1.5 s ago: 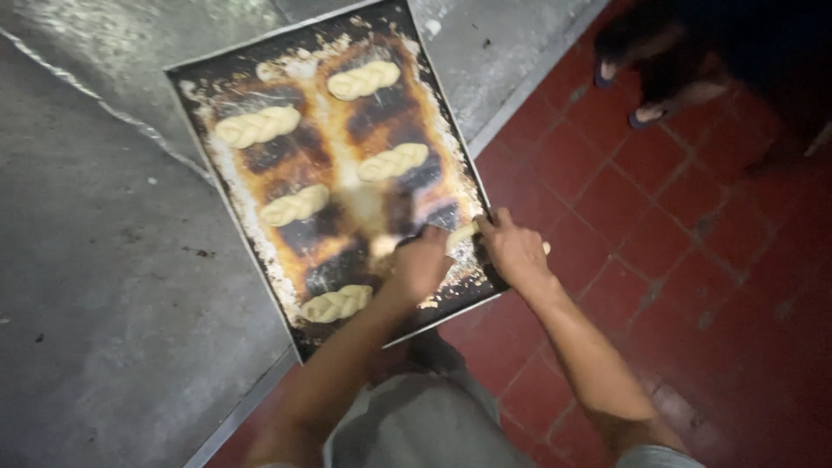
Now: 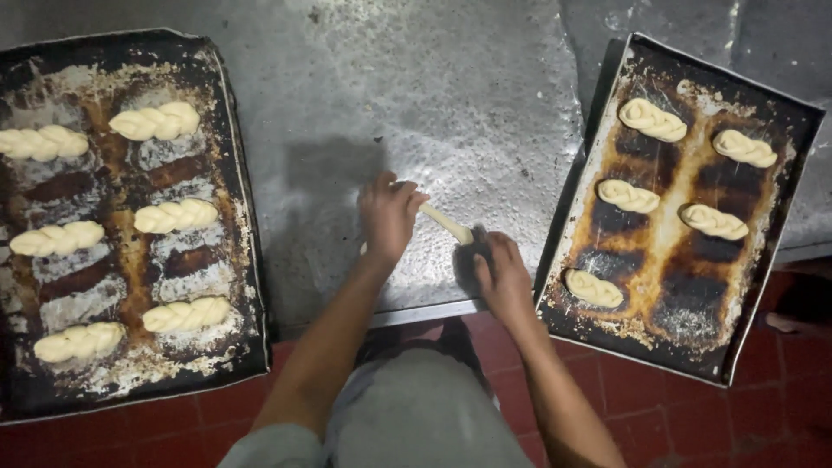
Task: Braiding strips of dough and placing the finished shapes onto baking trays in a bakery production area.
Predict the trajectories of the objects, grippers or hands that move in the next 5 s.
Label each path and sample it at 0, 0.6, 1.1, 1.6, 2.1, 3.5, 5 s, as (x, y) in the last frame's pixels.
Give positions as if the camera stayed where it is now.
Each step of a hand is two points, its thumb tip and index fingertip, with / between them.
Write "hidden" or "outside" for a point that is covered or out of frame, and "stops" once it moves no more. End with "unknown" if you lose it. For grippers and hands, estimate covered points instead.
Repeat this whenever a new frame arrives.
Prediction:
pale three-strand dough piece: (429, 214) (425, 225) (422, 223) (409, 225) (414, 220) (412, 231) (694, 306)
left hand: (423, 201)/(414, 197) (423, 202)/(415, 192) (387, 238)/(371, 219) (416, 230)/(409, 226) (376, 234)/(371, 222) (389, 214)/(389, 202) (495, 264)/(478, 245)
right hand: (475, 257)/(480, 238) (451, 263)/(463, 255) (463, 263)/(472, 260) (416, 269)/(429, 263) (442, 249)/(444, 241) (435, 255)/(441, 253) (780, 377)/(775, 377)

